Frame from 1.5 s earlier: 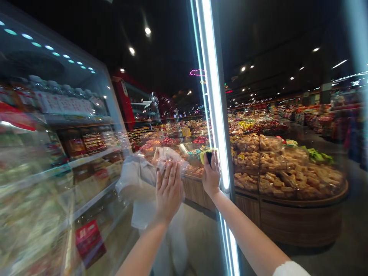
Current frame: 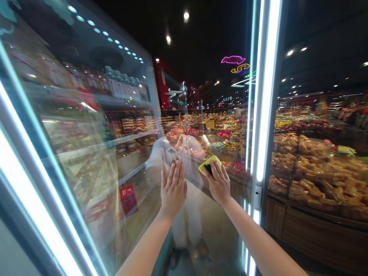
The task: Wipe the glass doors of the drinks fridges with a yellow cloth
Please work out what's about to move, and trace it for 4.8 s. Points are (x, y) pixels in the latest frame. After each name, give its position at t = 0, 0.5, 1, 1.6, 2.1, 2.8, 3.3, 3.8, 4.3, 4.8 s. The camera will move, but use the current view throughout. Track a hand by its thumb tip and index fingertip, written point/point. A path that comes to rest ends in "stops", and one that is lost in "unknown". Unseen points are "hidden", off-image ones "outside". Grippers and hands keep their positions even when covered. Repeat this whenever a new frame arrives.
yellow and black cleaning cloth: (210, 166) (205, 171) (195, 172) (180, 169) (167, 170) (149, 189) (135, 187) (121, 187) (104, 195) (97, 206)
left hand: (183, 180)/(183, 165) (170, 187)/(167, 172) (155, 191)/(151, 176) (146, 195)/(140, 179) (132, 201)/(121, 186) (111, 212)/(95, 198) (101, 216)/(80, 203) (93, 221)/(72, 207) (82, 235)/(58, 222) (77, 253)/(54, 238)
right hand: (210, 175)/(201, 166) (205, 180)/(195, 172) (193, 181)/(185, 172) (176, 179)/(171, 168) (160, 182)/(154, 170) (144, 199)/(128, 193) (127, 199)/(110, 193) (113, 200)/(95, 194) (93, 212)/(71, 209) (80, 226)/(61, 225)

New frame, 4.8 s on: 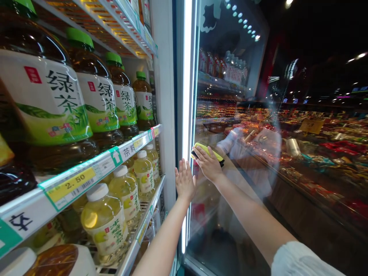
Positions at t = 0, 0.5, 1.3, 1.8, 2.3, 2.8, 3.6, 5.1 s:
yellow and black cleaning cloth: (207, 154) (205, 154) (235, 169) (254, 171) (271, 177) (285, 184) (340, 203) outside
left hand: (192, 175)/(188, 160) (189, 181)/(184, 166) (203, 180)/(201, 165) (216, 180)/(217, 164) (232, 181)/(234, 166) (246, 184)/(252, 169) (271, 198)/(284, 183) (315, 220)/(334, 205)
right hand: (198, 161)/(190, 155) (194, 162)/(188, 154) (226, 178)/(218, 169) (244, 177)/(238, 166) (262, 184)/(256, 172) (275, 192)/(269, 178) (323, 214)/(327, 196) outside

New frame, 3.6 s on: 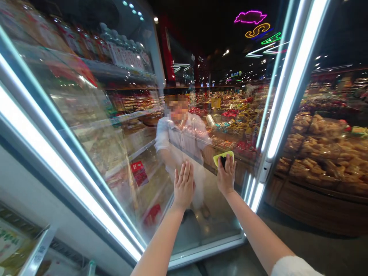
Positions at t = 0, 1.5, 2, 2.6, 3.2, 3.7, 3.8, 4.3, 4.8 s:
yellow and black cleaning cloth: (224, 160) (245, 161) (244, 174) (237, 171) (211, 177) (197, 185) (200, 189) (192, 192) (178, 191)
left hand: (191, 181)/(192, 165) (217, 179)/(220, 165) (216, 181)/(219, 167) (205, 190)/(207, 175) (186, 198)/(185, 182) (175, 202)/(173, 186) (173, 204)/(171, 187) (159, 212)/(157, 194) (149, 218)/(142, 201)
right hand: (220, 172)/(217, 159) (246, 173)/(245, 159) (246, 184)/(242, 170) (236, 184)/(232, 169) (213, 187)/(203, 177) (197, 195)/(186, 188) (200, 197)/(189, 191) (190, 200)/(178, 196) (174, 203)/(165, 197)

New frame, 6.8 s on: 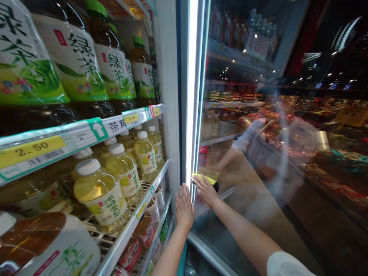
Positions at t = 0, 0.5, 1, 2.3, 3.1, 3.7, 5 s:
yellow and black cleaning cloth: (205, 182) (207, 182) (204, 174) (238, 191) (274, 216) (298, 234) outside
left hand: (189, 203)/(188, 186) (187, 200)/(186, 186) (188, 195)/(188, 186) (207, 183)/(208, 172) (233, 197)/(240, 189) (253, 210)/(260, 201) (299, 240)/(319, 237)
right hand: (197, 187)/(191, 184) (198, 190)/(194, 186) (197, 185)/(191, 180) (226, 196)/(221, 188) (259, 216)/(253, 207) (282, 232)/(277, 224) (348, 264)/(349, 257)

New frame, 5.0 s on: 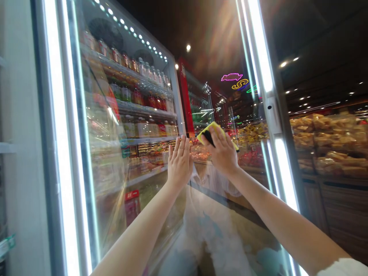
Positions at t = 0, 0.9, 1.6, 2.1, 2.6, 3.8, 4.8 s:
yellow and black cleaning cloth: (216, 137) (241, 140) (256, 128) (259, 144) (257, 157) (217, 169) (200, 166)
left hand: (189, 156)/(189, 138) (210, 159)/(211, 140) (230, 158)/(232, 139) (233, 165)/(239, 146) (232, 169)/(236, 151) (195, 179)/(191, 161) (169, 188)/(164, 170)
right hand: (211, 147)/(202, 136) (240, 148)/(230, 135) (258, 143)/(251, 126) (261, 156)/(256, 138) (260, 166)/(252, 150) (218, 178)/(207, 169) (199, 176)/(188, 166)

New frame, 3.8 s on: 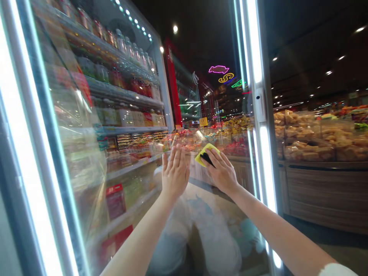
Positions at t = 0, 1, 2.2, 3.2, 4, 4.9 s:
yellow and black cleaning cloth: (208, 156) (192, 153) (157, 167) (129, 164) (112, 173) (89, 181)
left hand: (187, 165)/(184, 148) (161, 175)/(156, 158) (126, 191)/(116, 172) (106, 205)/(96, 186) (83, 214)/(71, 194) (70, 233)/(53, 213)
right hand: (209, 163)/(199, 155) (191, 162)/(180, 153) (149, 177)/(137, 170) (120, 178)/(106, 172) (96, 188)/(87, 188) (68, 200)/(63, 200)

